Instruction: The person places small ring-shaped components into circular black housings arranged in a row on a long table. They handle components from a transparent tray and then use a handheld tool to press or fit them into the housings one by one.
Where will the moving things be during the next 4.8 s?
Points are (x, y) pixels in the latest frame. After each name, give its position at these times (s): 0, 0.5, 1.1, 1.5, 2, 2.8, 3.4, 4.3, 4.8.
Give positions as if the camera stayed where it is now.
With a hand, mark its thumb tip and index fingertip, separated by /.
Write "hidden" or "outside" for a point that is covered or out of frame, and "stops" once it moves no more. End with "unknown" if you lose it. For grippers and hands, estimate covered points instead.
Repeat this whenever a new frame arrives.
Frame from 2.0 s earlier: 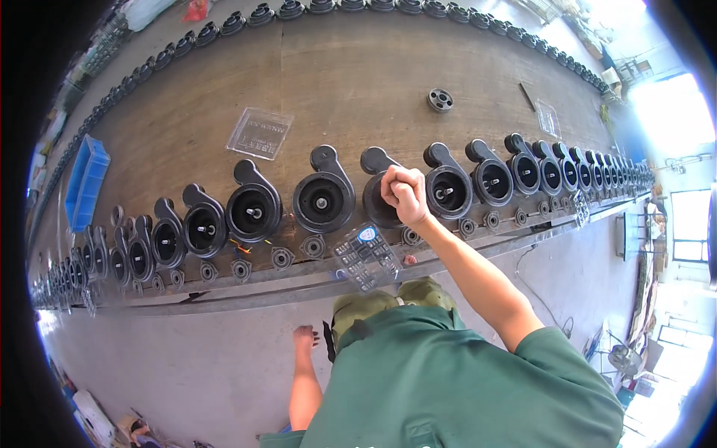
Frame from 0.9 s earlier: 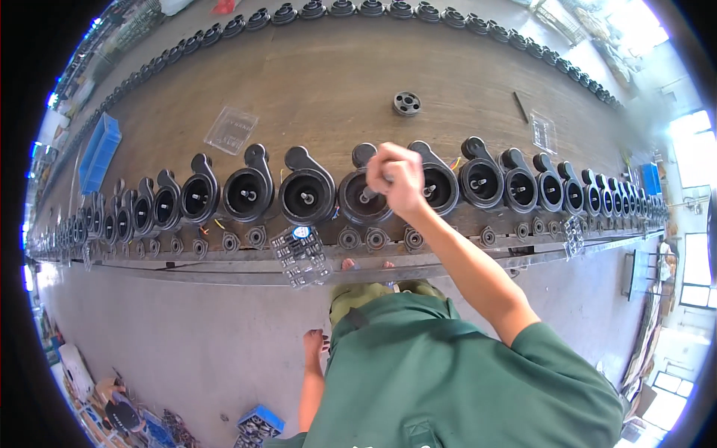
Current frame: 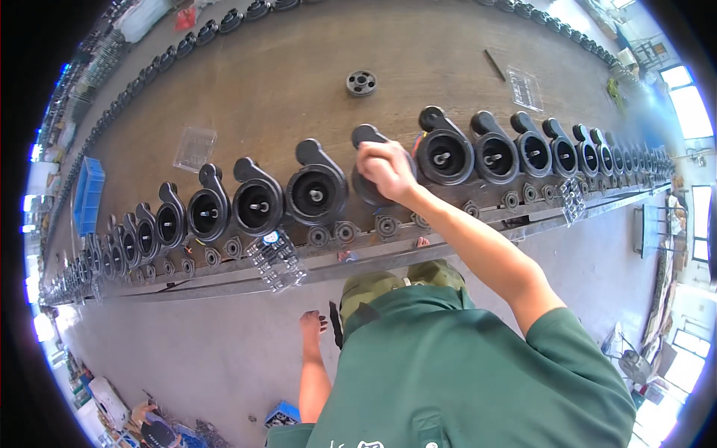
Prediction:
gray cylindrical metal press tool: (421, 159) (459, 148) (497, 149) (520, 150) (509, 151) (549, 149) (535, 144) (574, 150) (597, 155)
left hand: (316, 311)/(318, 311) (364, 327)/(364, 327) (360, 295)/(361, 295) (353, 291)/(354, 293) (362, 295)/(363, 296) (422, 334)/(418, 333) (430, 281)/(427, 283) (422, 280)/(420, 281) (453, 319)/(450, 318)
right hand: (373, 160)/(370, 167) (458, 130)/(455, 139) (446, 146)/(441, 153) (536, 132)/(531, 129) (508, 144)/(502, 148) (549, 139)/(547, 145) (537, 138)/(531, 143) (575, 144)/(571, 146) (604, 143)/(599, 145)

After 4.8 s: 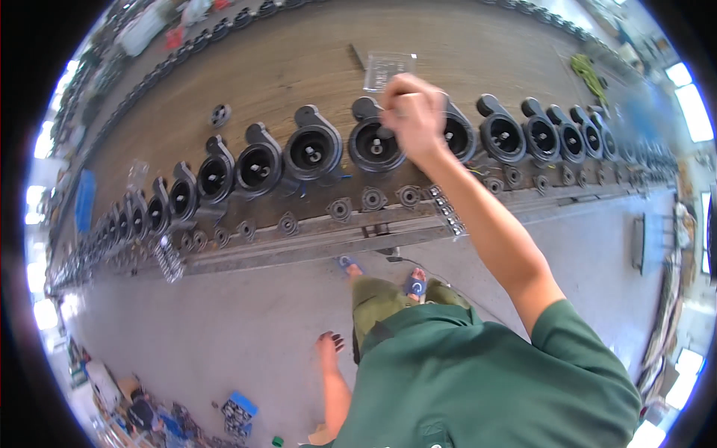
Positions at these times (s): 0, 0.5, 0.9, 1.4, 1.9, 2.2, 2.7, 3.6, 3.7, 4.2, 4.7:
gray cylindrical metal press tool: (390, 125) (459, 132) (492, 127) (531, 123) (532, 127) (532, 129) (551, 135) (586, 139) (582, 139) (576, 141) (607, 138)
left hand: (329, 332)/(331, 331) (349, 328)/(351, 329) (359, 283)/(362, 284) (431, 359)/(428, 357) (451, 330)/(449, 330) (433, 312)/(430, 312) (402, 315)/(401, 316) (484, 328)/(481, 329) (485, 327)/(482, 327) (466, 326)/(465, 327) (449, 297)/(446, 297)
right hand: (405, 101)/(393, 109) (465, 120)/(456, 125) (452, 125)/(448, 132) (527, 109)/(526, 116) (506, 130)/(503, 137) (539, 109)/(537, 115) (549, 125)/(546, 132) (583, 126)/(584, 133) (578, 128)/(579, 135) (576, 133)/(574, 138) (613, 124)/(610, 126)

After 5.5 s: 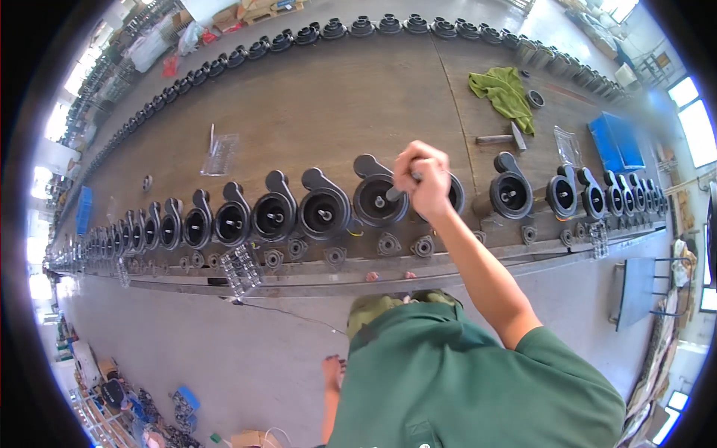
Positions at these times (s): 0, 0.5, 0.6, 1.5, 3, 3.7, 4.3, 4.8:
gray cylindrical metal press tool: (402, 187) (445, 193) (443, 195) (532, 190) (518, 188) (537, 189) (556, 190) (573, 192)
left hand: (338, 357)/(340, 355) (332, 318)/(333, 319) (329, 321)/(331, 322) (404, 352)/(404, 352) (375, 332)/(376, 333) (377, 341)/(379, 342) (388, 333)/(387, 333) (443, 344)/(441, 345)
right hand: (411, 169)/(405, 174) (447, 185)/(438, 189) (446, 188)/(439, 193) (536, 173)/(532, 176) (517, 176)/(512, 182) (440, 189)/(436, 196) (561, 181)/(556, 184) (573, 186)/(570, 191)

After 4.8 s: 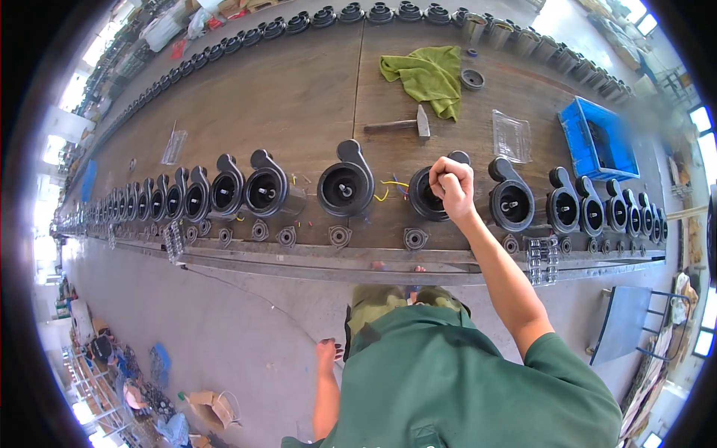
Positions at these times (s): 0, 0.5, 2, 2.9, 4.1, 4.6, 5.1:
gray cylindrical metal press tool: (440, 186) (437, 185) hidden (528, 197) (579, 205) (591, 207) (601, 209)
left hand: (333, 338)/(336, 338) (333, 307)/(335, 307) (413, 356)/(410, 354) (402, 318)/(401, 320) (395, 307)/(396, 310) (403, 306)/(402, 308) (448, 335)/(446, 334)
right hand: (442, 177)/(435, 184) (440, 174)/(434, 180) (518, 181)/(514, 189) (533, 184)/(528, 189) (594, 195)/(589, 198) (572, 201)/(568, 206) (585, 198)/(580, 202)

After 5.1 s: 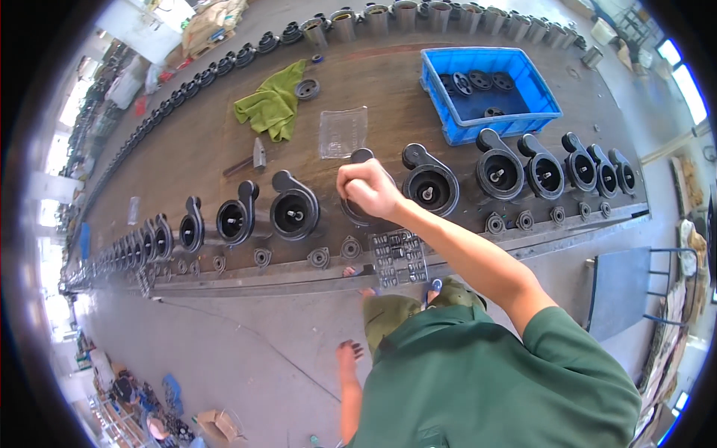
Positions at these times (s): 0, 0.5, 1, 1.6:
gray cylindrical metal press tool: (419, 185) (445, 182) (469, 174) (499, 163)
left hand: (349, 341)/(352, 340) (364, 349)/(366, 348) (352, 323)/(353, 324) (394, 347)/(393, 347)
right hand: (353, 184)/(350, 191) (450, 161)/(446, 170) (434, 181)/(429, 189) (503, 144)/(501, 152)

